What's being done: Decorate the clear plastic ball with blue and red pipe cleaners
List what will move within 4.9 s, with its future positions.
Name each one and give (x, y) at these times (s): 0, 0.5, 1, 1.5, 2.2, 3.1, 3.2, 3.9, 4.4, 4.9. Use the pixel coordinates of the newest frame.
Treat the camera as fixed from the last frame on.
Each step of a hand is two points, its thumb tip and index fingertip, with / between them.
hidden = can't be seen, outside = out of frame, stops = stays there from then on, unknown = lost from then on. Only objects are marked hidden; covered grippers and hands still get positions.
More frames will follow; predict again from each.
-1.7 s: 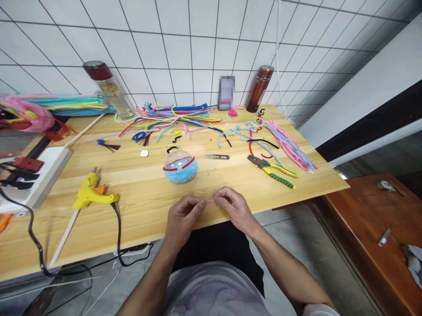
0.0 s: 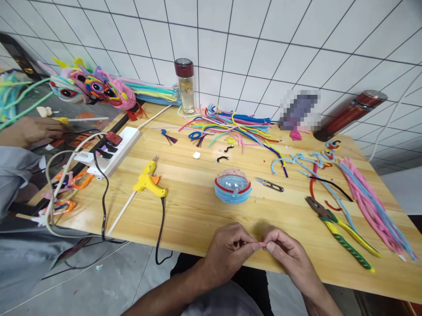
short pink pipe cleaner piece: (262, 245) (269, 236) (299, 173) hidden hidden (298, 177) stops
longer pink pipe cleaner piece: hidden hidden hidden hidden (242, 138) (268, 228) (268, 233) (276, 240) (282, 244) (283, 246)
left hand: (260, 244)/(255, 252) (255, 243)/(255, 251) (254, 244)/(254, 253) (253, 245)/(256, 253) (252, 244)/(254, 254) (272, 239)/(263, 233) (272, 240)/(264, 240) (279, 244)/(270, 243) (283, 248)/(276, 244) (288, 249)/(271, 256)
right hand: (266, 241)/(266, 249) (274, 228)/(272, 236) (303, 176)/(300, 178) (233, 135)/(230, 136) (247, 134)/(241, 131) (278, 227)/(274, 230) (275, 231)/(272, 235) (280, 242)/(277, 237) (284, 244)/(279, 244) (291, 249)/(284, 250)

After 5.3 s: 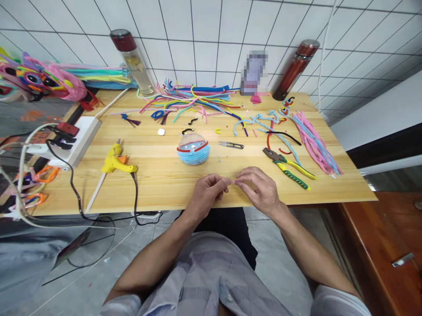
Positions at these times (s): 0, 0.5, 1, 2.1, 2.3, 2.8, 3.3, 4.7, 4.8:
green and yellow pliers: (284, 164) (284, 164) (284, 164) (284, 164) (284, 164) (281, 164) (283, 162) (273, 167) (273, 167)
longer pink pipe cleaner piece: (233, 182) (236, 185) (236, 186) (239, 182) (239, 182) (237, 173) (244, 168) (264, 153) (263, 154)
left hand: (232, 178)/(225, 190) (240, 189)/(236, 186) (237, 186)/(236, 190) (240, 188)/(235, 186) (239, 184)/(235, 188) (235, 175)/(236, 177) (241, 170)/(241, 172) (261, 157)/(265, 159) (261, 157)/(265, 159)
right hand: (238, 182)/(234, 183) (241, 183)/(243, 186) (240, 185)/(241, 188) (244, 182)/(243, 184) (243, 182)/(242, 185) (273, 173)/(278, 161) (283, 169)/(288, 158) (264, 180)/(256, 175) (263, 180)/(256, 176)

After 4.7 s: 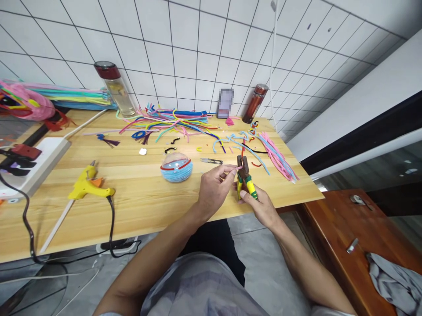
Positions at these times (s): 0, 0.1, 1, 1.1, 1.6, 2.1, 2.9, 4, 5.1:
green and yellow pliers: (247, 178) (246, 179) (244, 181) (244, 181) (243, 182) (254, 175) (257, 177) stops
longer pink pipe cleaner piece: (237, 168) (237, 168) (235, 170) (235, 171) (234, 171) (219, 175) (206, 191) (207, 199) (212, 168)
left hand: (235, 171)/(239, 173) (235, 171)/(238, 172) (234, 172)/(237, 176) (234, 173)/(237, 177) (232, 173)/(235, 177) (217, 177)/(219, 180) (202, 192)/(200, 196) (206, 198)/(203, 207) (86, 191)/(81, 180)
right hand: (240, 190)/(234, 187) (239, 191)/(235, 187) (239, 192)/(237, 193) (239, 192)/(237, 192) (238, 193)/(234, 193) (256, 181)/(259, 173) (211, 191)/(211, 193) (211, 195)/(211, 200) (218, 162)/(218, 164)

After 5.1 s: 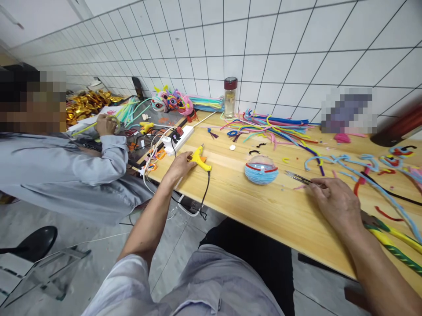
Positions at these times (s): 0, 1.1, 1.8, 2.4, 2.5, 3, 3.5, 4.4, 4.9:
clear plastic ball with blue and red pipe cleaners: (261, 170) (261, 170) (263, 148) (258, 152) (258, 154) stops
yellow hot glue gun: (198, 158) (318, 200) (337, 184) (299, 178) (297, 180) (293, 182) stops
left hand: (195, 163)/(194, 155) (255, 182)/(240, 157) (266, 167)/(256, 142) (261, 166)/(252, 141) (263, 167)/(255, 143) (264, 169)/(255, 143) stops
right hand: (313, 182)/(310, 185) (298, 212)/(303, 201) (313, 195)/(309, 187) (286, 185)/(279, 180) (287, 186)/(280, 181) (285, 186)/(280, 185) (285, 184)/(280, 184) (283, 184)/(282, 188) (283, 184)/(281, 189)

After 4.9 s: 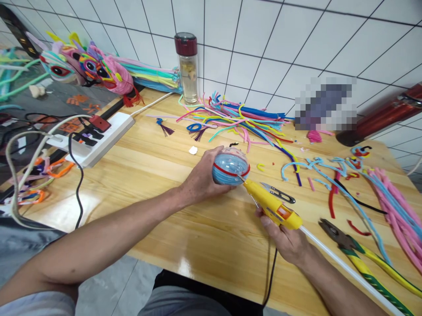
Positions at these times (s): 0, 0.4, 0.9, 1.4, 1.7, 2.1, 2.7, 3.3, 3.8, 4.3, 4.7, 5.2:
clear plastic ball with blue and red pipe cleaners: (231, 167) (231, 167) (231, 166) (231, 166) (231, 166) (231, 166) (231, 166) (230, 167) (199, 133) (214, 153) (230, 175) (241, 191)
yellow hot glue gun: (272, 204) (273, 204) (272, 203) (272, 203) (272, 203) (271, 203) (272, 204) (273, 204) (253, 188) (250, 209) stops
left hand: (236, 187)/(224, 147) (236, 187)/(224, 147) (235, 187)/(225, 147) (235, 187)/(226, 146) (235, 187)/(226, 147) (235, 188)/(226, 147) (235, 187)/(226, 147) (235, 187)/(224, 147) (216, 151)/(188, 120) (232, 176)/(205, 128) (239, 203)/(220, 144) (245, 212)/(231, 162)
right hand: (260, 213)/(257, 217) (261, 213)/(257, 216) (261, 213)/(256, 215) (260, 213)/(256, 218) (261, 213)/(257, 217) (262, 212)/(258, 219) (262, 213)/(257, 216) (262, 213)/(257, 212) (257, 202)/(257, 183) (262, 200)/(259, 192) (327, 224)/(320, 217) (281, 206)/(274, 205)

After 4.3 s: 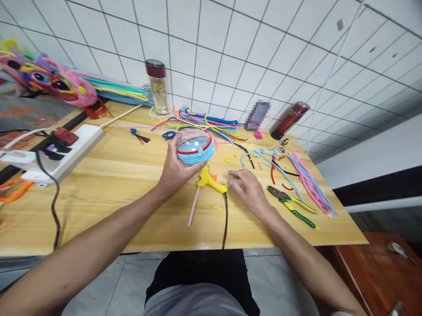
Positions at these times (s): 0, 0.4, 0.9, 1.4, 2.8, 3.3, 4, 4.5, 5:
clear plastic ball with blue and red pipe cleaners: (195, 147) (206, 159) (214, 172) (205, 161) (184, 151) (173, 150) (184, 155) (182, 156) (199, 158)
longer pink pipe cleaner piece: hidden (242, 184) (240, 184) (230, 162) (238, 163) (243, 176) (239, 177) (236, 179) (239, 171)
left hand: (209, 163)/(185, 133) (216, 177)/(198, 143) (221, 186)/(206, 156) (215, 176)/(195, 145) (196, 159)/(173, 138) (182, 161)/(159, 133) (188, 166)/(177, 136) (185, 168)/(175, 138) (207, 170)/(188, 142)
right hand: (231, 180)/(229, 176) (271, 188)/(268, 185) (245, 184)/(241, 185) (235, 163)/(232, 163) (245, 164)/(240, 165) (251, 174)/(250, 175) (248, 175)/(244, 176) (244, 174)/(240, 179) (244, 171)/(241, 172)

